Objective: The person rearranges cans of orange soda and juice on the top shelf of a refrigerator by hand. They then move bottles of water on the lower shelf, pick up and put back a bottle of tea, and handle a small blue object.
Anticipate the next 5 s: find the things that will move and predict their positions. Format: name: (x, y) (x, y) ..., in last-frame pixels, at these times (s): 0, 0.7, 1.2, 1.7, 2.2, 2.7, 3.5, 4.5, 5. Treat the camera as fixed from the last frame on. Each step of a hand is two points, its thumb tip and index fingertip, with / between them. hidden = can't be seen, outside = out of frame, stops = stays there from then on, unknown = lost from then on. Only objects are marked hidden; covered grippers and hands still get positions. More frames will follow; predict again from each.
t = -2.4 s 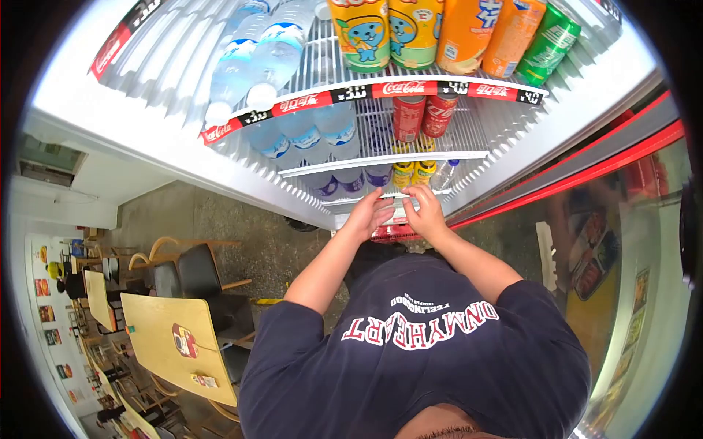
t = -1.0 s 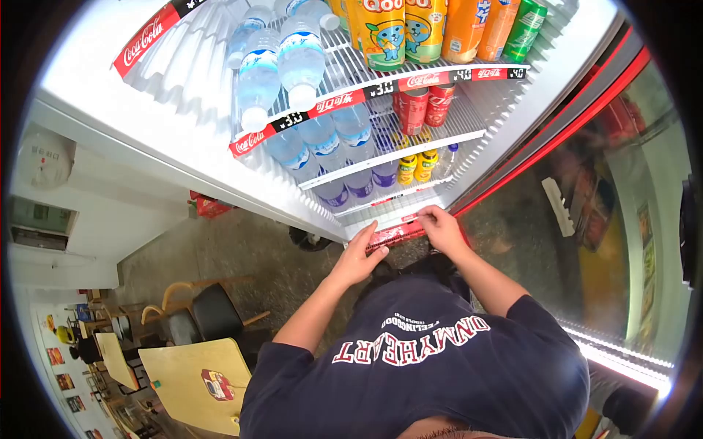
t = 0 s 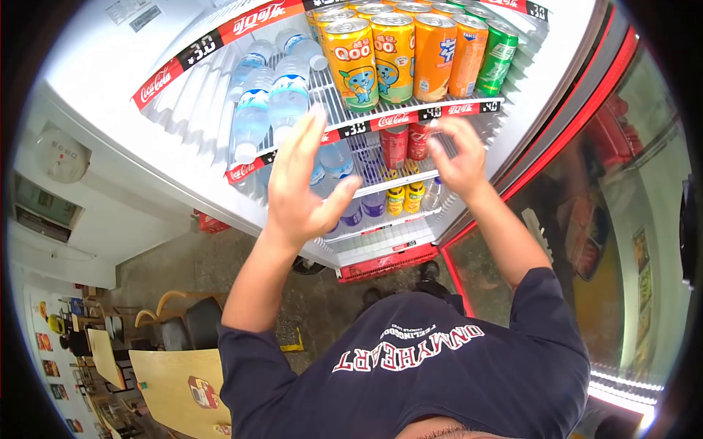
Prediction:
left hand: (352, 177)/(319, 115) (321, 39)/(320, 30) (305, 31)/(341, 27) (326, 29)/(344, 28) (365, 39)/(356, 30) (375, 42)/(353, 24) (382, 50)/(317, 30) (393, 171)/(328, 108) (291, 139)/(269, 100)
right hand: (432, 141)/(434, 128) (426, 181)/(430, 173) (448, 71)/(486, 40) (452, 52)/(488, 33) (458, 41)/(484, 27) (453, 39)/(482, 23) (410, 56)/(447, 21) (431, 45)/(462, 18) (439, 45)/(468, 20)

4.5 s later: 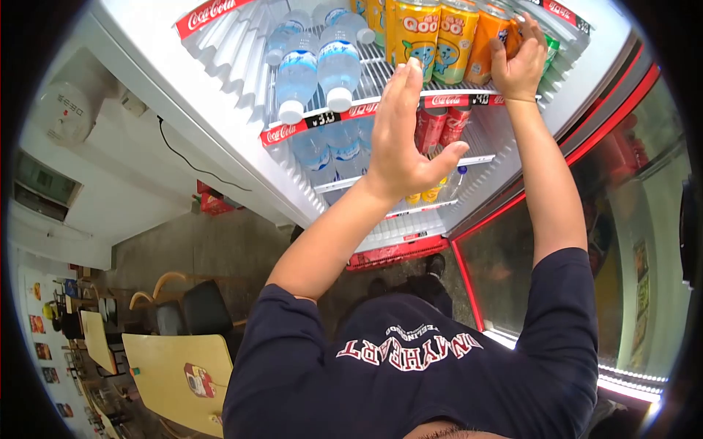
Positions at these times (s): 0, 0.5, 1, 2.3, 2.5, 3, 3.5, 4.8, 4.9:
left hand: (461, 144)/(413, 68) (351, 100)/(333, 55) (345, 103)/(330, 82) (344, 102)/(327, 94) (344, 104)/(326, 95) (346, 106)/(326, 95) (346, 106)/(326, 96) (348, 107)/(325, 96) (340, 103)/(325, 91)

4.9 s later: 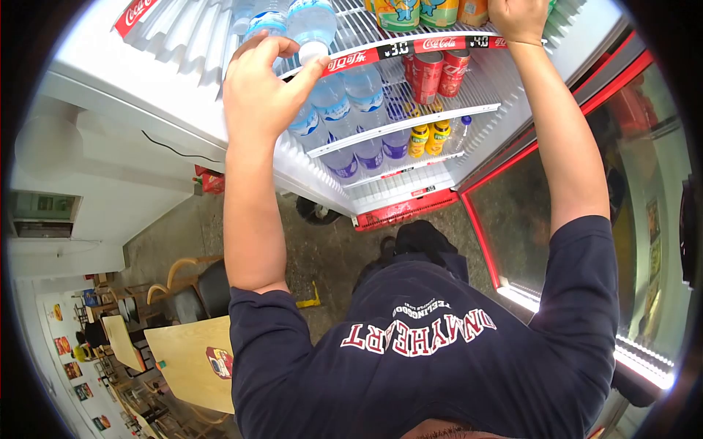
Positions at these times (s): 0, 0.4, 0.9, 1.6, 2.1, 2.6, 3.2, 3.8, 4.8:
clear water bottle with blue label: (312, 20) (312, 20) (312, 20) (312, 20) (312, 20) outside outside (424, 152) (488, 158)
left hand: (313, 58)/(294, 48) (233, 60)/(251, 19) (245, 82)/(285, 34) (256, 82)/(278, 33) (338, 152)/(337, 143) (373, 195)/(379, 186) (367, 117)/(411, 104) (480, 192)/(455, 119) (409, 123)/(418, 89)
right hand: outside outside outside outside (330, 72)/(311, 45) (319, 51)/(305, 36) outside (446, 178)/(471, 138) (494, 171)/(475, 155)

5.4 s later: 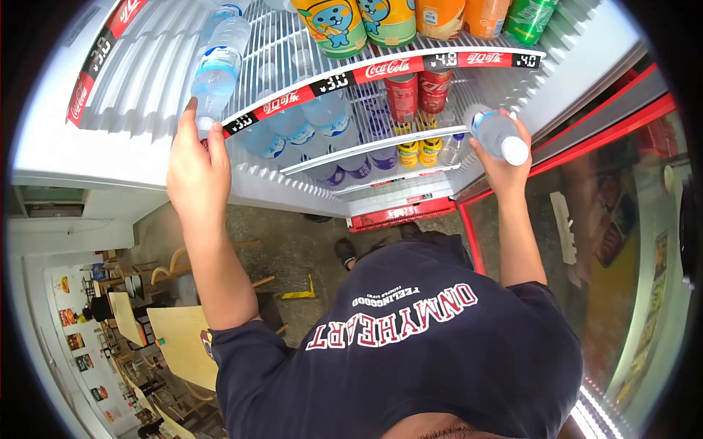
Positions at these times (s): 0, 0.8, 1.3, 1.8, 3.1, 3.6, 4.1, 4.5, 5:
clear water bottle with blue label: (494, 132) (472, 75) (460, 81) (460, 81) hidden hidden hidden hidden hidden
clear water bottle with blue label: (216, 79) (219, 75) (231, 76) (326, 234) (478, 81) (480, 75) (478, 80) hidden hidden
clear water bottle with blue label: (223, 20) (223, 20) (223, 20) (223, 20) (226, 21) (226, 19) (201, 48) (288, 137) (475, 140)
left hand: (215, 124)/(193, 101) (222, 101)/(184, 96) (169, 138)/(194, 113) (207, 272)/(245, 223) (219, 41)/(206, 25) (231, 41)/(210, 36) (167, 80)/(196, 67) (321, 250)/(294, 175) (420, 249)/(432, 184)
right hand: (471, 141)/(508, 113) (458, 76)/(489, 55) (477, 145)/(488, 131) (412, 220)/(425, 169) (476, 86)/(457, 80) (482, 75)/(465, 81) (484, 136)/(457, 144) (465, 180)/(407, 153) (500, 135)/(462, 130)

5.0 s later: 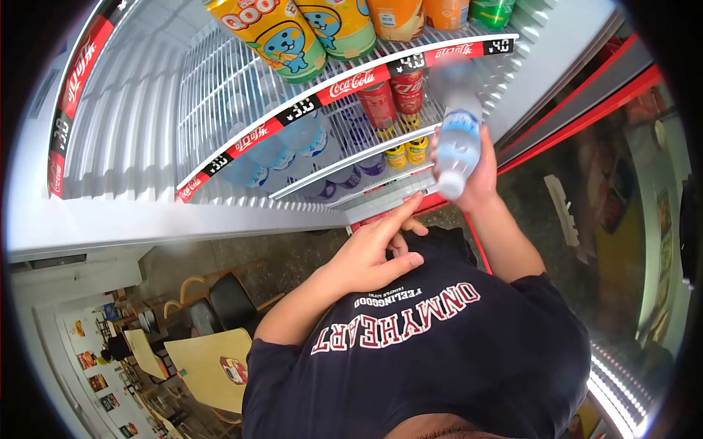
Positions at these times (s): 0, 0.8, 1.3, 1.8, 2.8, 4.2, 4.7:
clear water bottle with blue label: (458, 137) (452, 72) (451, 70) (451, 70) (451, 70) hidden hidden
clear water bottle with blue label: (226, 27) (226, 27) (226, 27) (222, 25) (329, 253) (464, 73) (462, 80)
left hand: (414, 261)/(418, 194) (356, 245)/(353, 242) (211, 60)/(198, 44) (242, 47)/(232, 39) (251, 307)/(264, 256) (366, 246)/(370, 223) (371, 247)/(377, 227)
right hand: (483, 127)/(443, 129) (466, 65)/(441, 70) (472, 130)/(463, 137) (490, 155)/(482, 162) (401, 266)/(362, 244) (480, 75)/(444, 73) (474, 110)/(447, 117)

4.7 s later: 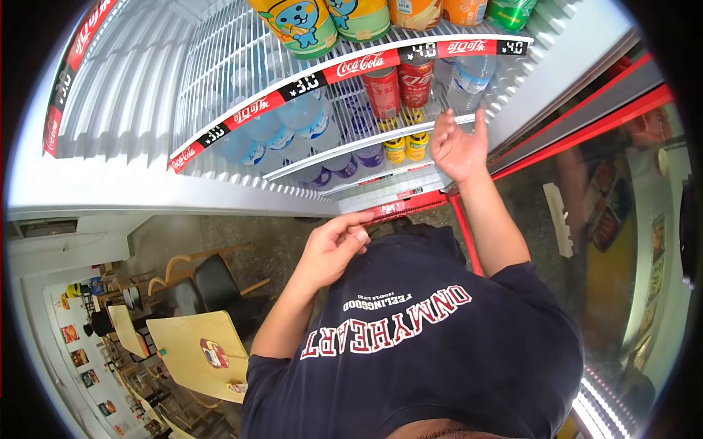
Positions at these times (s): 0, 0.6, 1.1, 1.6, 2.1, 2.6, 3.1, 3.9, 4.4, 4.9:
right hand: (480, 111)/(452, 113) (458, 121)/(434, 132) (456, 127)/(432, 137) (455, 124)/(430, 134) (452, 126)/(429, 136) (376, 147)/(362, 150) (321, 148)/(329, 100) (307, 150)/(321, 93) stops

